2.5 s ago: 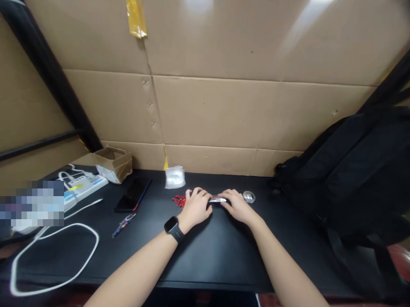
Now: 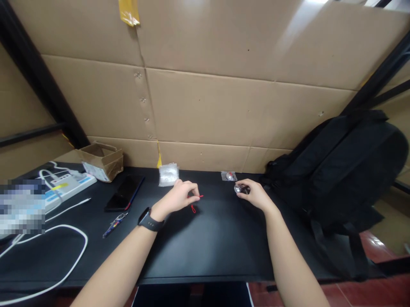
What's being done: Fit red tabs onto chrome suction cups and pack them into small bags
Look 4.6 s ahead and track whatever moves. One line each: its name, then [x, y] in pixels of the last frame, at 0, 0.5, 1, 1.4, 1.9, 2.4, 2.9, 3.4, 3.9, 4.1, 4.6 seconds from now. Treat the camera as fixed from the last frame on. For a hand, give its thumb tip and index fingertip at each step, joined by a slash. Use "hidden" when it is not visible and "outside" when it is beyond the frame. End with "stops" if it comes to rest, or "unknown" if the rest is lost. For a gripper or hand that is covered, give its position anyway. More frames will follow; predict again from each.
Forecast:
chrome suction cup: [240, 188] [210, 190] stops
left hand: [200, 198]/[198, 198] [206, 191]/[207, 192] [203, 192]/[205, 194] [204, 192]/[206, 193] [206, 190]/[207, 192] [207, 191]/[209, 191] [208, 192]/[209, 190] [209, 193]/[209, 189] [209, 192]/[210, 190] [209, 191]/[209, 188] [207, 190]/[208, 193]
right hand: [237, 194]/[234, 185] [209, 198]/[210, 184] stops

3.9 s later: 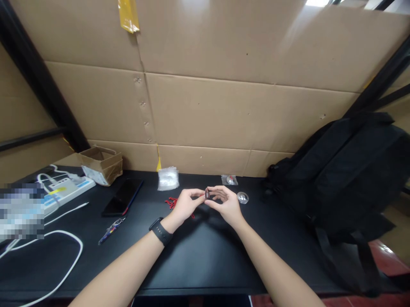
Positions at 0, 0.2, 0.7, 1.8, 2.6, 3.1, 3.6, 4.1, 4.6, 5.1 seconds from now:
chrome suction cup: [208, 194] [207, 194] [207, 194] [208, 193] [208, 194] [208, 193] [212, 201] [216, 204] [217, 200] [217, 200]
red plastic tab: [204, 195] [204, 195] [203, 195] [204, 194] [203, 194] [204, 194] [214, 201] [219, 201] [218, 195] [218, 195]
red plastic tab: hidden hidden hidden hidden hidden hidden hidden hidden [194, 214] [206, 205]
left hand: [209, 196]/[209, 194] [208, 196]/[208, 193] [206, 194]/[207, 197] [206, 195]/[208, 195] [208, 194]/[209, 195] [207, 195]/[207, 195] [198, 190]/[201, 190] [202, 201]/[208, 203] [193, 214]/[194, 215] [207, 205]/[207, 205]
right hand: [206, 203]/[211, 190] [207, 203]/[211, 190] [205, 204]/[210, 192] [207, 202]/[212, 192] [207, 203]/[209, 195] [212, 196]/[210, 196] [219, 199]/[216, 201] [222, 196]/[220, 198] [242, 201]/[239, 189] [245, 203]/[240, 191]

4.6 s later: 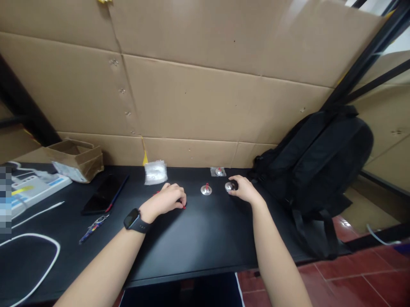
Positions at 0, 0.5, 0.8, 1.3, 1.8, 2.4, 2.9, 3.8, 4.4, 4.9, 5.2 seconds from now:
chrome suction cup: [230, 187] [232, 187] [231, 187] [231, 186] [196, 184] [196, 186] [195, 186] [196, 184] [199, 182] [197, 186] [197, 186]
red plastic tab: [184, 205] [196, 195] [195, 190] [197, 193] [196, 186] stops
left hand: [184, 205]/[184, 206] [197, 195]/[197, 196] [196, 190]/[197, 192] [199, 193]/[198, 194] [198, 187]/[198, 189] [196, 188]/[196, 190] [197, 187]/[198, 188] [199, 186]/[200, 185] [199, 186]/[200, 186] stops
right hand: [231, 190]/[229, 179] [234, 192]/[230, 181] [232, 191]/[229, 183] [233, 189]/[230, 182] [200, 192]/[201, 177] [198, 194]/[200, 183] [198, 195]/[199, 183] [198, 195]/[201, 182] [200, 194]/[201, 182] [199, 195]/[202, 179] [198, 197]/[200, 183]

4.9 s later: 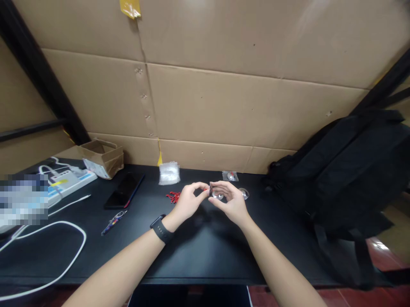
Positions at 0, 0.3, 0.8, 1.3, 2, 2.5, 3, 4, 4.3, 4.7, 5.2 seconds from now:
chrome suction cup: [218, 195] [218, 195] [218, 195] [218, 195] [216, 193] [216, 196] [216, 198] [212, 188] [210, 187] [212, 189] [211, 192]
chrome suction cup: [211, 190] [210, 190] [210, 191] [206, 203] [203, 205] [204, 207] [203, 203] [205, 185] [208, 187] [210, 189] [209, 191]
red plastic tab: [208, 189] [207, 190] [207, 191] [209, 200] hidden hidden [202, 199] [201, 181] [204, 184] [206, 187] [205, 188]
left hand: [211, 189]/[210, 190] [211, 190]/[212, 193] [213, 191]/[213, 194] [206, 190]/[209, 192] [203, 201]/[204, 205] [204, 202]/[203, 206] [205, 197]/[203, 198] [204, 181]/[205, 185] [207, 184]/[208, 186] [207, 188]/[208, 188] [207, 190]/[207, 189]
right hand: [211, 199]/[214, 183] [210, 201]/[212, 187] [215, 194]/[212, 192] [212, 198]/[210, 199] [221, 192]/[218, 185] [220, 194]/[217, 193] [221, 195]/[216, 195] [217, 187]/[216, 189] [213, 189]/[215, 188] [216, 187]/[215, 181] [215, 189]/[210, 182]

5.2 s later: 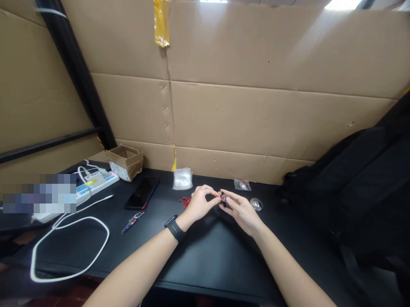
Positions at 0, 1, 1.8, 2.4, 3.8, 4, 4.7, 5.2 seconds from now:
chrome suction cup: [225, 200] [230, 195] [230, 197] [232, 195] [232, 205] [234, 208] stops
chrome suction cup: [222, 200] [228, 196] [229, 197] [231, 196] [231, 207] [233, 210] stops
small clear zip bag: hidden [183, 176] [183, 178] [182, 176] [218, 197] stops
left hand: [220, 199]/[220, 197] [190, 194]/[192, 187] [183, 189]/[182, 188] [182, 184]/[182, 186] [223, 221]/[228, 211] [224, 219]/[228, 211] [222, 220]/[228, 217] [222, 221]/[229, 216]
right hand: [228, 198]/[223, 190] [228, 200]/[226, 188] [229, 201]/[227, 192] [229, 201]/[228, 190] [231, 212]/[232, 204] [231, 218]/[231, 209] stops

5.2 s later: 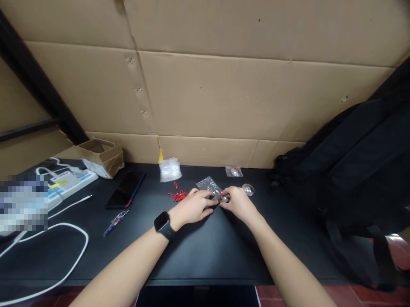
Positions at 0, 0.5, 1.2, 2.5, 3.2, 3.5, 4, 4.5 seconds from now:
chrome suction cup: [225, 197] [223, 197] [222, 199] [212, 196] [212, 188] [212, 186] [213, 185] [213, 189]
chrome suction cup: [224, 199] [222, 198] [222, 200] [212, 198] [212, 188] [212, 187] [213, 186] [213, 191]
red plastic tab: [222, 194] [224, 194] [224, 195] [212, 193] hidden hidden hidden [212, 189]
left hand: [214, 211]/[220, 205] [213, 211]/[221, 206] [213, 212]/[220, 206] [207, 212]/[218, 207] [206, 212]/[217, 210] [205, 211]/[216, 212] [205, 191]/[213, 183] [206, 184]/[207, 186]
right hand: [223, 203]/[221, 198] [223, 202]/[221, 202] [223, 202]/[221, 200] [217, 201]/[216, 198] [214, 194]/[217, 185] [215, 190]/[218, 184] [221, 187]/[217, 187] [227, 182]/[221, 181]

